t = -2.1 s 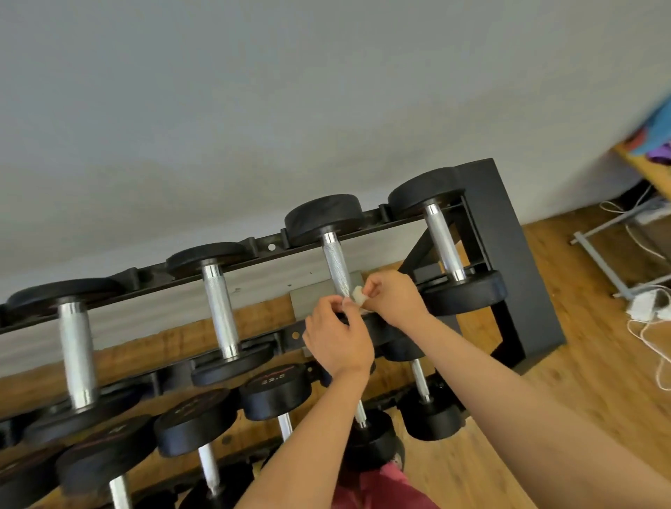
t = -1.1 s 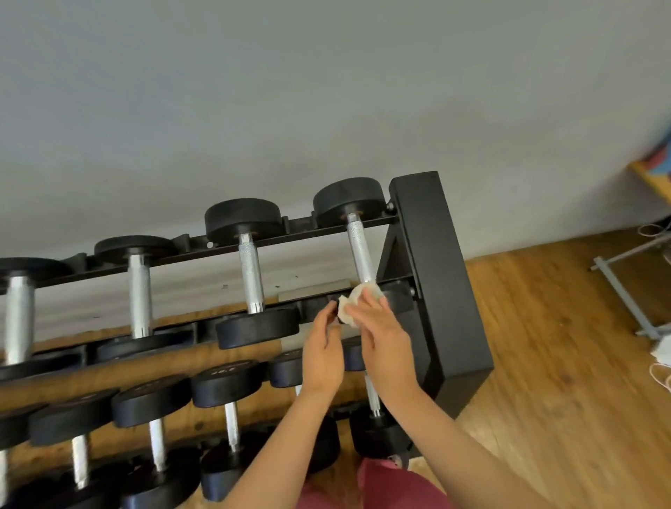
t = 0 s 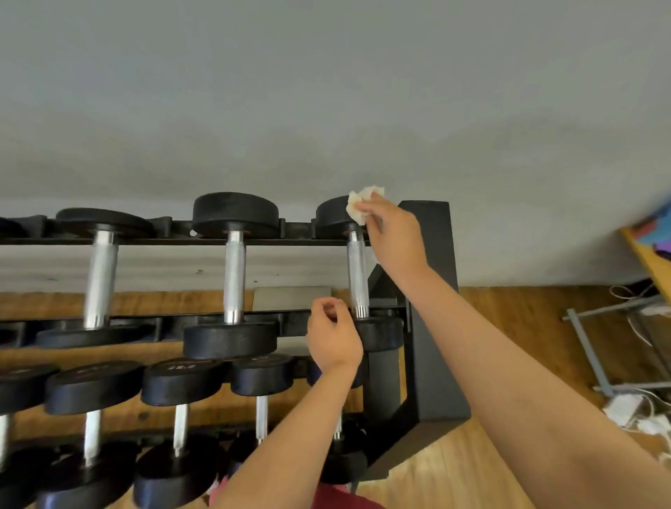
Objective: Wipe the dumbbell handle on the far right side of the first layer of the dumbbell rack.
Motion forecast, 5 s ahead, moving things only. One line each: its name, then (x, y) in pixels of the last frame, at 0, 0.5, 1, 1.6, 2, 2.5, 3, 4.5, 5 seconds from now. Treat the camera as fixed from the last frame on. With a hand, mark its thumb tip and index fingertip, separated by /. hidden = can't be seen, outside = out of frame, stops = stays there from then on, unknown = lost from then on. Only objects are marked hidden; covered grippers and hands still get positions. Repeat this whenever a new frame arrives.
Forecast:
crumpled white wipe: (362, 204) (336, 206) (378, 258) (352, 239) (356, 239) (359, 239) (354, 242) (379, 261) (376, 251)
right hand: (376, 217)/(364, 204) (353, 231)/(330, 216) (377, 254)/(371, 246) (356, 235)/(354, 242) (361, 237)/(362, 253) (366, 235)/(363, 254) (359, 234)/(361, 252) (380, 254)/(384, 265) (373, 252)/(378, 254)

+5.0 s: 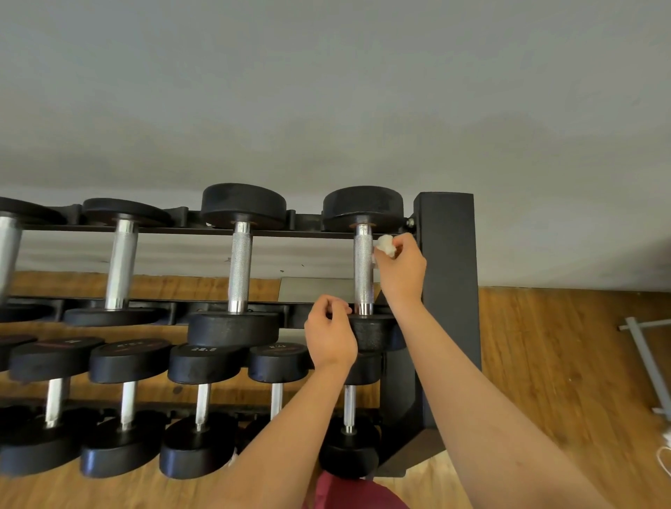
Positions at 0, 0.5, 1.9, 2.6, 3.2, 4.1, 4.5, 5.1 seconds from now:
crumpled white wipe: (385, 247) (374, 260) (382, 261) (373, 271) (373, 275) (380, 289) (368, 302) (367, 301)
right hand: (382, 248)/(386, 250) (367, 252)/(373, 250) (370, 256)/(373, 264) (367, 267)/(374, 269) (359, 278)/(368, 275) (367, 284)/(389, 291) (370, 295)/(375, 305) (360, 308)/(372, 298)

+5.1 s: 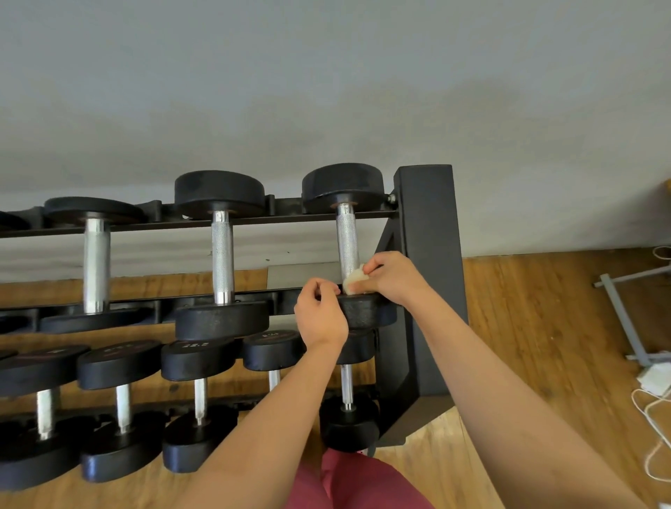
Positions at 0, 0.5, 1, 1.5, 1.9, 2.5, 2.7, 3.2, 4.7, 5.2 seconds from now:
crumpled white wipe: (354, 280) (357, 277) (341, 285) (297, 281) (322, 275) (337, 278) (339, 283) (345, 281) (344, 274) (340, 270)
left hand: (322, 284)/(337, 290) (322, 284)/(338, 291) (318, 277)/(329, 274) (303, 281)/(301, 276) (325, 269)/(321, 274) (342, 278)/(346, 281) (339, 272)/(346, 285) (352, 285)/(349, 282) (356, 270)/(340, 263) (348, 265)/(336, 261)
right hand: (348, 288)/(360, 277) (347, 284)/(362, 275) (345, 274)/(336, 275) (370, 267)/(364, 267) (372, 270)/(363, 272) (372, 269)/(361, 275) (373, 269)/(361, 275) (377, 269)/(364, 275) (365, 274)/(355, 283) (366, 275)/(356, 281)

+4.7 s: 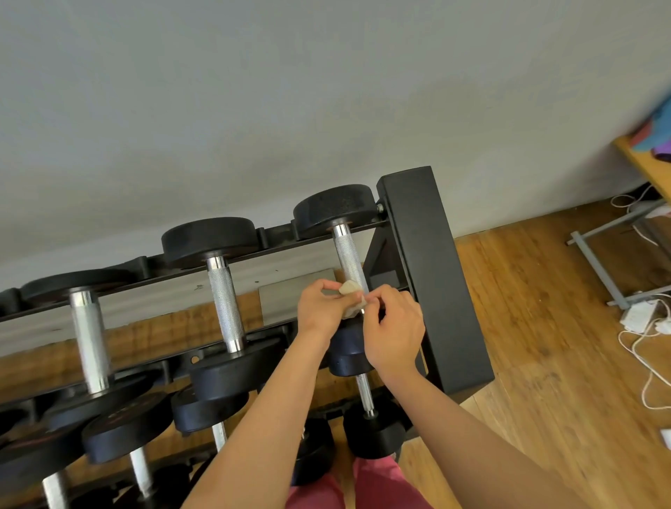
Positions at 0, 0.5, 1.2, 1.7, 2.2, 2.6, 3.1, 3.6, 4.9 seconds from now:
crumpled white wipe: (351, 295) (346, 291) (351, 287) (347, 288) (344, 294) (358, 284) (340, 278) (342, 275) (353, 278)
left hand: (362, 289)/(346, 285) (353, 286)/(340, 283) (357, 281)/(344, 291) (357, 292)/(344, 277) (357, 286)/(354, 304) (361, 274)/(353, 293) (356, 274)/(351, 290) (356, 270)/(351, 282) (349, 274)/(350, 284)

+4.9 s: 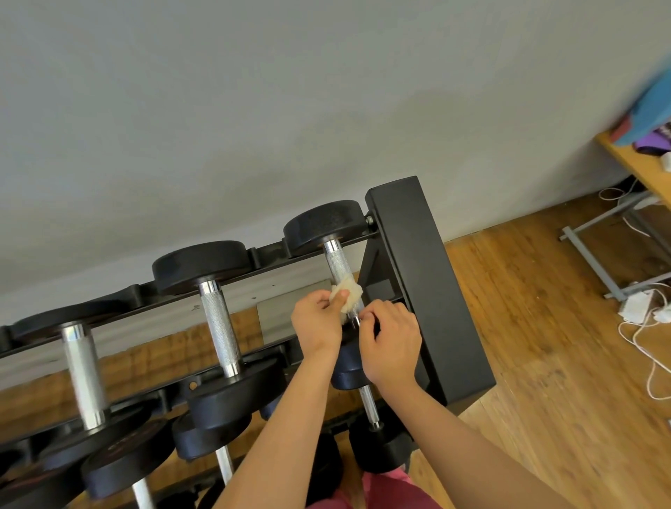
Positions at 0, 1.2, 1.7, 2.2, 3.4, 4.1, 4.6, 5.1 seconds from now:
crumpled white wipe: (347, 293) (341, 274) (332, 276) (332, 267) (347, 300) (331, 260) (332, 253) (329, 264)
left hand: (343, 289)/(344, 299) (341, 272)/(343, 281) (329, 275)/(334, 283) (332, 278)/(329, 267) (360, 307)/(352, 311) (338, 257)/(337, 256) (335, 245)/(332, 252) (335, 255)/(332, 257)

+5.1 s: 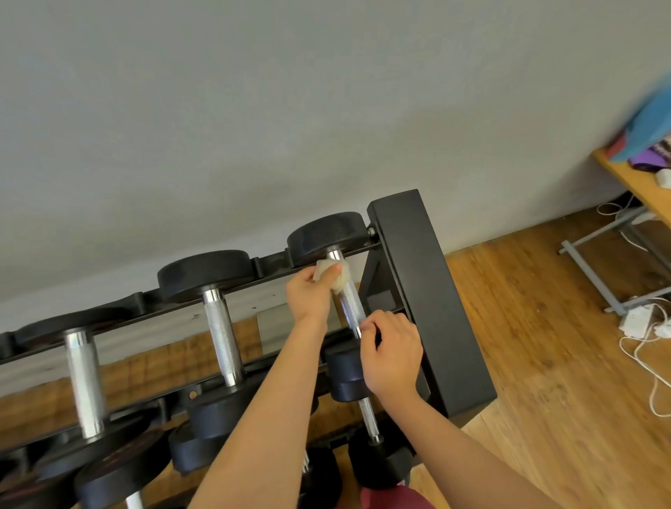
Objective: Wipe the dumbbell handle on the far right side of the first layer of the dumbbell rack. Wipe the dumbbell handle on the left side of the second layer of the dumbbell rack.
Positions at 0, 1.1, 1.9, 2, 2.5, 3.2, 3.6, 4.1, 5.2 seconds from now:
crumpled white wipe: (331, 274) (346, 317) (183, 393) (138, 415) outside outside outside outside outside
left hand: (337, 265)/(334, 267) (359, 327)/(351, 334) (190, 406)/(185, 396) (142, 430)/(139, 424) outside outside outside outside outside
right hand: (372, 321)/(363, 333) (372, 321)/(363, 332) (276, 388)/(273, 355) (235, 412)/(233, 374) outside/(63, 495) outside outside outside outside

